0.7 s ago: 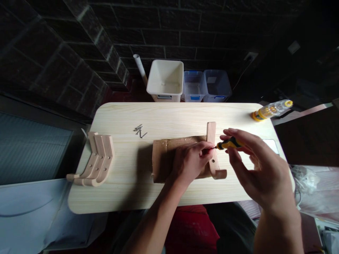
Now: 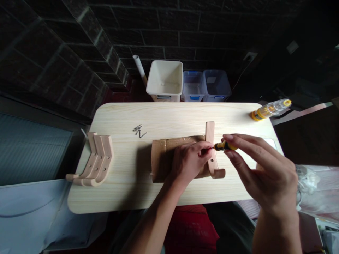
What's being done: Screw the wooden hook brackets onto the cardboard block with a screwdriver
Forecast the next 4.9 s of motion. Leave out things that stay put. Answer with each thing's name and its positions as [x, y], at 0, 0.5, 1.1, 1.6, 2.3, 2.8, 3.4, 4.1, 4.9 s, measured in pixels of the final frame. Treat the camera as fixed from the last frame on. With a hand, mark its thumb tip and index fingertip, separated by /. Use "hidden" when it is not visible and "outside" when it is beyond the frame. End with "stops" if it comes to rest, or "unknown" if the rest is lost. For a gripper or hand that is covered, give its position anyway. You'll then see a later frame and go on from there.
yellow and black screwdriver: [226, 146] [227, 144] [230, 145] [226, 146] [230, 144] [231, 145] [233, 146] [233, 145] [229, 145]
right hand: [229, 155]/[226, 138] [228, 153]/[230, 135] [227, 152]/[236, 138] [231, 155]/[226, 137] [233, 153]/[237, 135] unknown

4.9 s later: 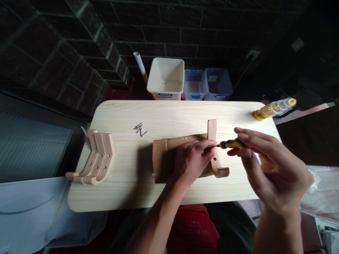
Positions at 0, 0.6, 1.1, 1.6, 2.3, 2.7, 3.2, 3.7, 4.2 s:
yellow and black screwdriver: [235, 144] [235, 141] [235, 141] [237, 140] [236, 140] [235, 140] [236, 139] stops
right hand: [236, 155]/[239, 136] [229, 151]/[236, 126] [231, 151]/[239, 128] [232, 152]/[240, 127] [232, 150]/[238, 128] [231, 150]/[236, 128] [233, 149]/[237, 127] [235, 149]/[243, 126] [234, 150]/[241, 127]

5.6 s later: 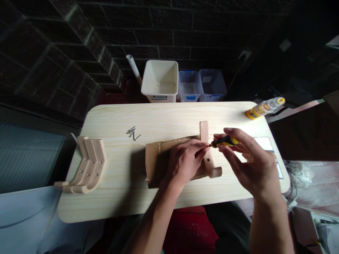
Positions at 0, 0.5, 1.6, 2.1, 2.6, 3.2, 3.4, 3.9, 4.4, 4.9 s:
right hand: [222, 151]/[225, 130] [221, 151]/[225, 130] [226, 154]/[232, 128] [226, 153]/[227, 130] [228, 154]/[228, 134] [226, 153]/[229, 139] [227, 153]/[235, 142] [228, 154]/[233, 139] [227, 154]/[236, 139] [223, 152]/[235, 136]

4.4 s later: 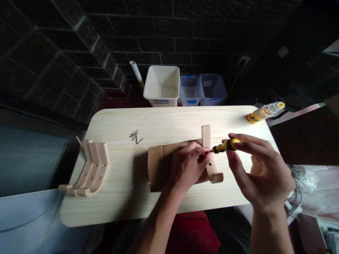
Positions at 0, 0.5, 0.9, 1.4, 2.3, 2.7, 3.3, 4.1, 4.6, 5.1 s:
yellow and black screwdriver: [226, 146] [226, 146] [227, 147] [244, 151] [243, 149] [265, 146] [254, 144] [232, 149] [232, 149] [247, 145]
small dark screw: [208, 152] [208, 152] [208, 152] [207, 152] [223, 145] [243, 137] [233, 137] [216, 146] [215, 147] [230, 142]
left hand: [207, 154]/[211, 151] [208, 154]/[211, 151] [208, 153]/[211, 150] [206, 155]/[211, 152] [208, 162]/[210, 150] [207, 161]/[210, 148] [205, 155]/[203, 150] [201, 149]/[198, 152] [204, 147]/[207, 133] [203, 146]/[202, 128]
right hand: [229, 158]/[237, 143] [225, 156]/[237, 141] [220, 156]/[233, 130] [227, 152]/[229, 145] [227, 146]/[226, 142] [249, 137]/[248, 135] [238, 138]/[238, 138] [220, 148]/[218, 147] [220, 146]/[218, 145] [235, 140]/[233, 143]

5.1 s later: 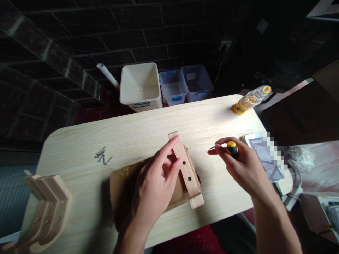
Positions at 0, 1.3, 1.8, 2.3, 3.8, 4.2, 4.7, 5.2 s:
yellow and black screwdriver: [232, 150] [232, 149] [234, 149] [233, 147] [234, 148] [224, 147] [235, 152] [269, 152]
wooden hook bracket: [187, 170] [185, 171] [185, 172] [185, 171] [175, 176] [175, 176] [175, 176] [181, 174]
small dark screw: [211, 148] [211, 149] [213, 148] [212, 146] [210, 140] [202, 145] [209, 147] [210, 148]
left hand: [177, 161]/[173, 138] [176, 163]/[174, 142] [174, 166]/[174, 146] [180, 174]/[183, 162] [162, 179]/[167, 165] [165, 183]/[169, 165] [172, 183]/[172, 171] [182, 178]/[184, 168]
right hand: [215, 146]/[216, 147] [215, 146]/[217, 147] [218, 145]/[219, 146] [216, 144]/[218, 145] [216, 141]/[218, 140] [207, 143]/[211, 141] [212, 148]/[218, 154] [257, 129]/[257, 135]

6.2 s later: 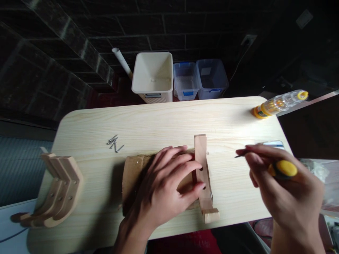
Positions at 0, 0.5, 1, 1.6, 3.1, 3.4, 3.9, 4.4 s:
yellow and black screwdriver: [281, 170] [229, 183] [222, 182] [221, 186] [246, 170] [233, 177] [227, 177] [226, 175]
wooden hook bracket: [203, 179] [197, 180] [191, 182] [192, 183] [201, 179] stops
small dark screw: [238, 156] [201, 170] [199, 171] [198, 172] [200, 170] [202, 169] hidden hidden
left hand: [198, 180]/[201, 170] [198, 182]/[199, 170] [196, 183]/[198, 171] [194, 179]/[198, 171] [195, 170]/[202, 170] [196, 170]/[203, 170] stops
right hand: [249, 155]/[248, 150] [209, 176]/[205, 171] [206, 178]/[205, 173] [205, 181]/[200, 173] [223, 164]/[224, 164] [212, 175]/[209, 171] [206, 177]/[205, 174] [206, 176]/[205, 173]

